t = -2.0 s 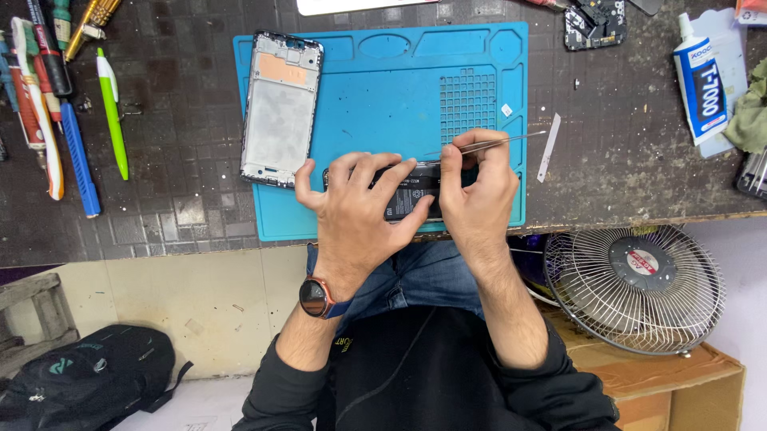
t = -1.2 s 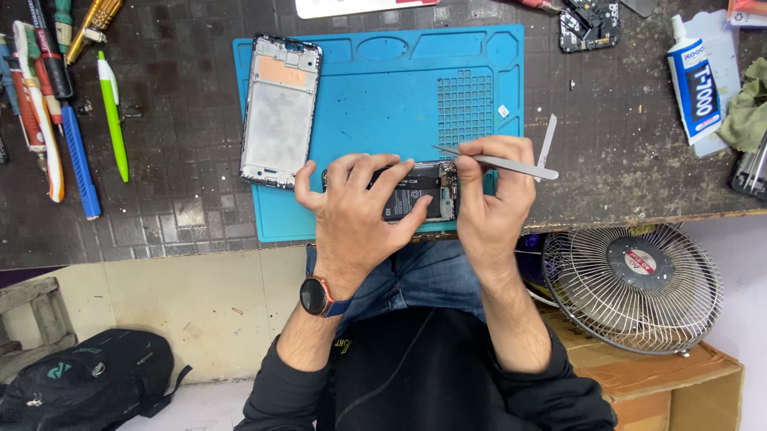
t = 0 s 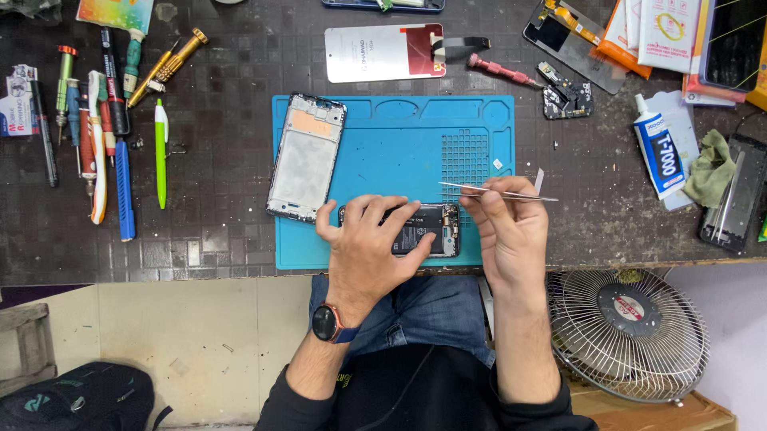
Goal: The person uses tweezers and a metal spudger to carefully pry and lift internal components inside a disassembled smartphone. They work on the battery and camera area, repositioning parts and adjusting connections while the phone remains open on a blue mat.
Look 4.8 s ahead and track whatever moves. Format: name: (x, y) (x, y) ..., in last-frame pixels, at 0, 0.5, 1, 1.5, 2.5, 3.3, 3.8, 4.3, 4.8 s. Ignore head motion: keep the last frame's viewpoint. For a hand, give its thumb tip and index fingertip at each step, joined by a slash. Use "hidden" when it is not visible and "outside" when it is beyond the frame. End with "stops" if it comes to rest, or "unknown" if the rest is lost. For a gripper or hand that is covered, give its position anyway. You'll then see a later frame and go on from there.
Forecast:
metal tweezers: (499, 193) (477, 187) (477, 189) (474, 189) (475, 192) (467, 192) (461, 192) stops
right hand: (488, 191)/(493, 186) (458, 188)/(474, 179) (456, 189)/(474, 182) (450, 189)/(471, 182) (450, 190)/(471, 184) (443, 190)/(462, 184) (441, 191)/(460, 184) stops

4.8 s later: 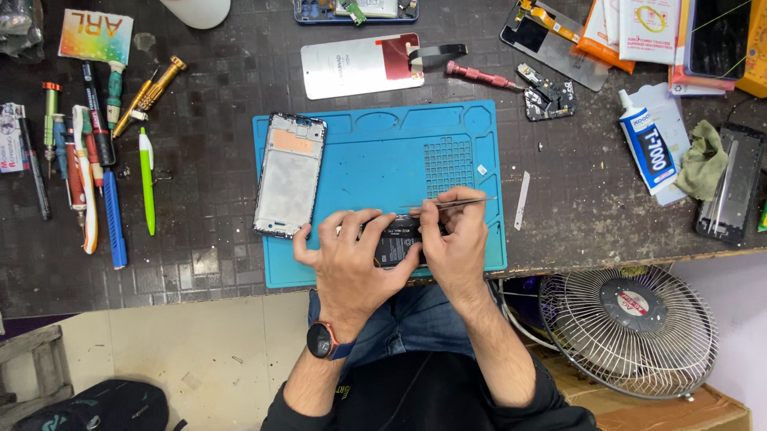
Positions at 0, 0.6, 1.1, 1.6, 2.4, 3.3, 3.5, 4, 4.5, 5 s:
metal tweezers: (447, 205) (449, 202) (451, 201) (448, 205) (465, 195) (462, 195) (460, 196) (464, 195) (459, 195) (457, 196)
right hand: (428, 205)/(445, 197) (428, 204)/(445, 196) (428, 202)/(447, 194) (423, 205)/(441, 198) (441, 196)/(451, 192) (435, 195)/(448, 192) (435, 195)/(447, 192) (440, 193)/(454, 189) (434, 195)/(447, 191) (431, 196)/(445, 192)

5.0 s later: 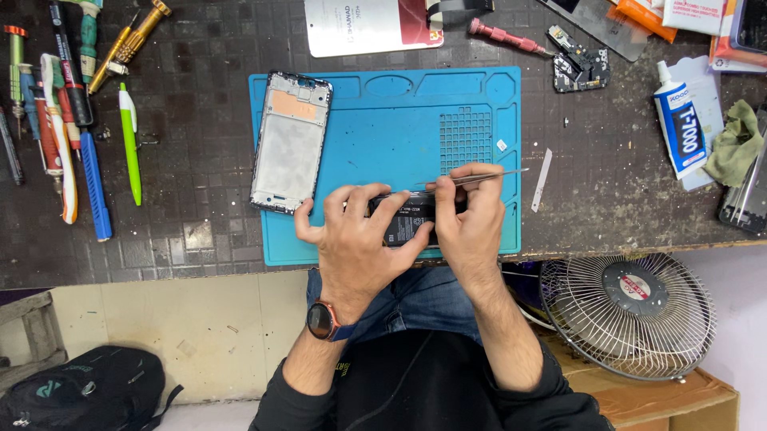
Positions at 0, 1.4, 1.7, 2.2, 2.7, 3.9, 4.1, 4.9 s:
metal tweezers: (471, 178) (468, 179) (462, 178) (468, 177) (460, 178) (454, 167) stops
right hand: (443, 178)/(458, 173) (439, 178)/(454, 174) (436, 178)/(452, 172) (440, 176)/(454, 172) (431, 178)/(449, 172) (427, 172)/(444, 165) stops

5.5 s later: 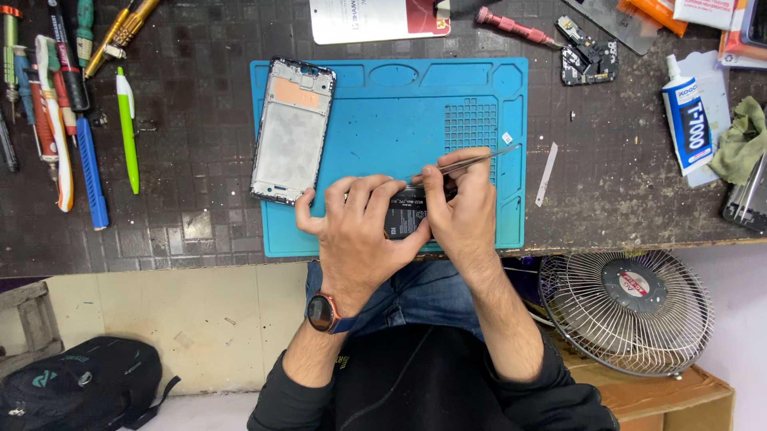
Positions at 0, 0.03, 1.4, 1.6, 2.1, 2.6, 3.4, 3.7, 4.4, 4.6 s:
metal tweezers: (461, 164) (461, 164) (457, 162) (457, 162) (455, 161) (454, 162) (450, 160) (447, 161) (446, 161) (436, 161)
right hand: (428, 167)/(445, 159) (428, 167)/(445, 159) (423, 165)/(441, 159) (424, 165)/(442, 159) (423, 166)/(442, 160) (422, 166)/(441, 160) (418, 165)/(438, 158) (416, 166)/(436, 158) (411, 167)/(432, 157) (405, 171)/(427, 160)

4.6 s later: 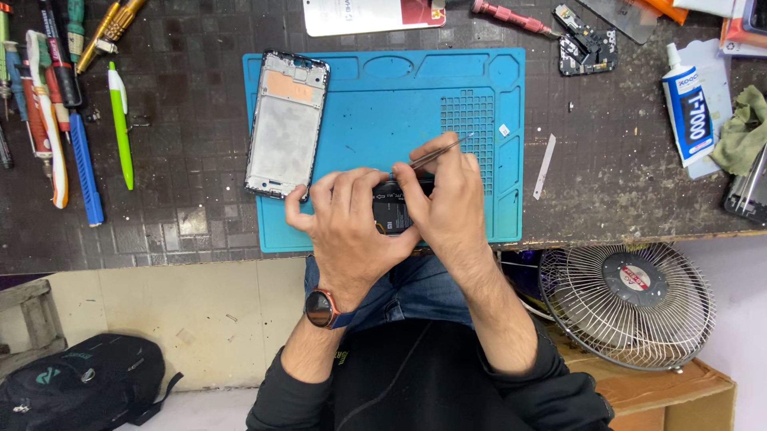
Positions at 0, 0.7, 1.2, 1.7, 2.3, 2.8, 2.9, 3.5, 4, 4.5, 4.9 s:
left hand: (419, 208)/(380, 179) (421, 208)/(379, 183) (420, 208)/(376, 183) (421, 207)/(375, 181) (422, 209)/(375, 182) (418, 209)/(374, 180) (418, 210)/(375, 177) (376, 184)/(369, 175) (377, 194)/(373, 181) (383, 203)/(369, 187) (385, 205)/(369, 185)
right hand: (401, 166)/(422, 155) (401, 166)/(413, 166) (398, 166)/(407, 169) (397, 165)/(403, 171) (394, 167)/(412, 159) (395, 168)/(402, 169) (394, 169)/(402, 170) (395, 168)/(400, 170) (395, 167)/(401, 170) (393, 170)/(398, 172) (386, 174)/(403, 166)

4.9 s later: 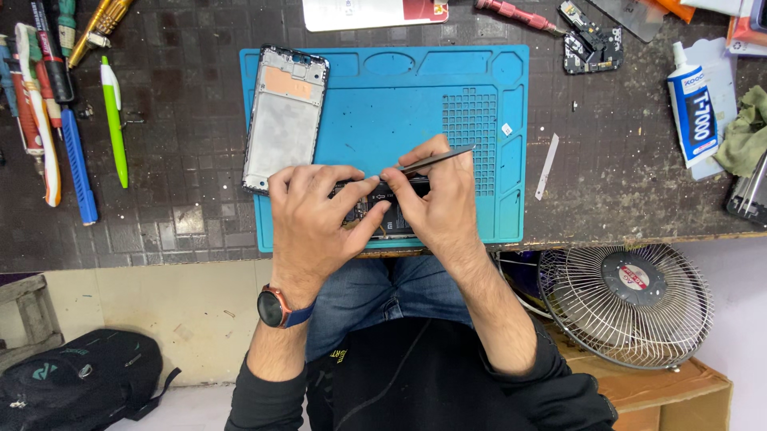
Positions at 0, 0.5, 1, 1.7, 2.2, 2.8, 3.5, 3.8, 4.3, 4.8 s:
metal tweezers: (428, 162) (433, 153) (429, 153) (427, 155) (448, 149) (430, 154) stops
right hand: (386, 173)/(403, 165) (396, 164)/(404, 161) (391, 166)/(401, 160) (392, 165)/(401, 161) (405, 155)/(413, 153) (389, 166)/(402, 161) (388, 165)/(400, 159) (386, 165)/(398, 161) (394, 169)/(398, 165) (397, 171)/(397, 167)

